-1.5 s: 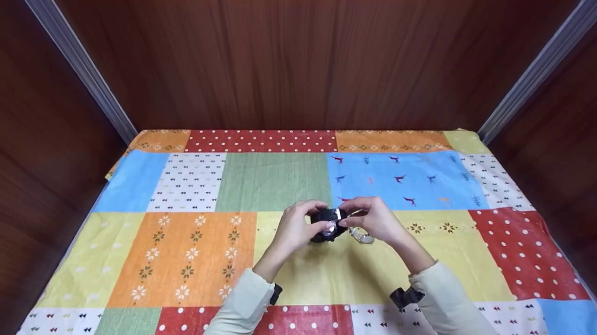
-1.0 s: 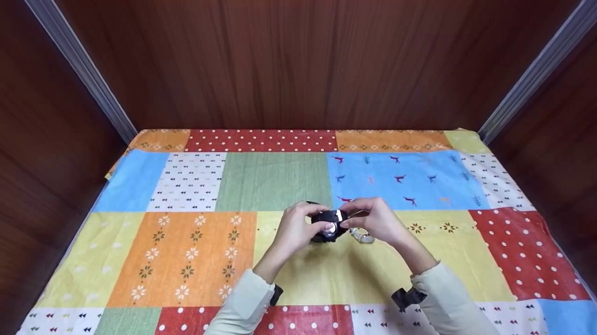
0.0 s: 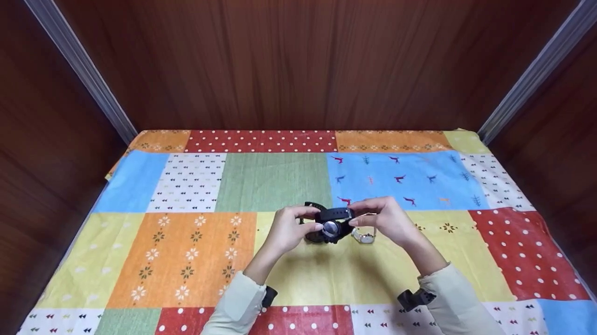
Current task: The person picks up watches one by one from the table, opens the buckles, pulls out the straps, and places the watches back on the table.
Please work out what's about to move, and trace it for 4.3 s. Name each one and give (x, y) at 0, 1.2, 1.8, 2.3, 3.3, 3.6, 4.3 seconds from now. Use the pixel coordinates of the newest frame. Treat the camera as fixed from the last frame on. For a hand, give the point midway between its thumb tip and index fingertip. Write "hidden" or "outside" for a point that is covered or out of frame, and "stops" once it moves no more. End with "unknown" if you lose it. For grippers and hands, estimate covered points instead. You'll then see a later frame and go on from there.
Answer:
right hand: (351, 213) (339, 218) (338, 216) (338, 216) (354, 214) (354, 214) (349, 212)

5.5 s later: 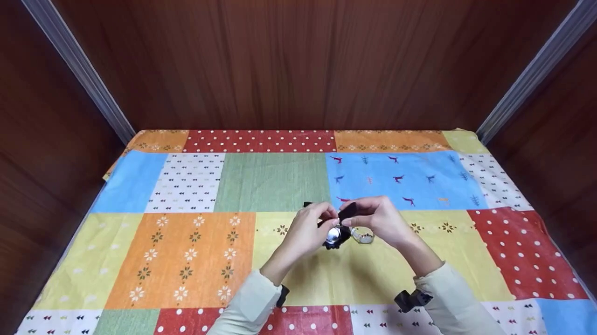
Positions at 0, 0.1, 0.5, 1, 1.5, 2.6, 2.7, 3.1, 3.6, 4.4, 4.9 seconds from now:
left hand: (342, 217) (342, 217) (338, 216) (336, 216) (332, 217) (335, 224) (334, 223) (334, 224) (333, 222) (328, 214) (329, 214)

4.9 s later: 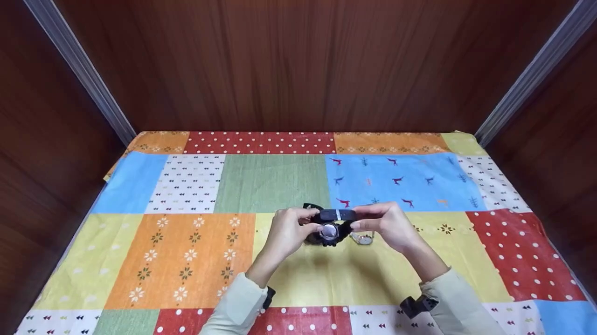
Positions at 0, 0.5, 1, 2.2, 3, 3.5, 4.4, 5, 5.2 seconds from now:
chunky black wristwatch: (330, 230) (330, 228) (329, 227) (330, 231) (330, 234) (331, 233) (320, 237) (302, 239) (293, 242)
left hand: (328, 216) (326, 214) (322, 214) (321, 215) (319, 217) (315, 214) (307, 210) (290, 214) (282, 216)
right hand: (353, 215) (352, 214) (354, 213) (356, 216) (356, 216) (361, 212) (346, 211) (328, 216) (320, 219)

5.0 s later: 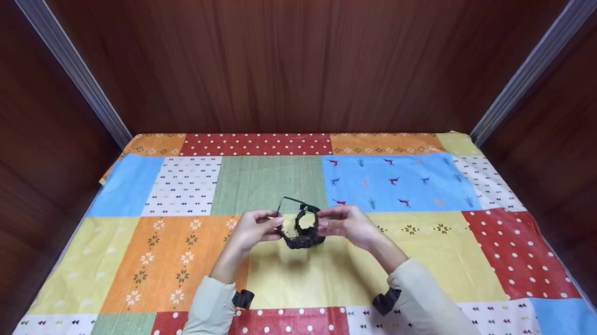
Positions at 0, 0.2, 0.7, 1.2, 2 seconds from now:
chunky black wristwatch: (299, 240) (290, 243) (277, 248) (274, 252) (273, 246)
left hand: (287, 215) (280, 218) (266, 225) (264, 230) (263, 230)
right hand: (325, 217) (317, 220) (302, 230) stops

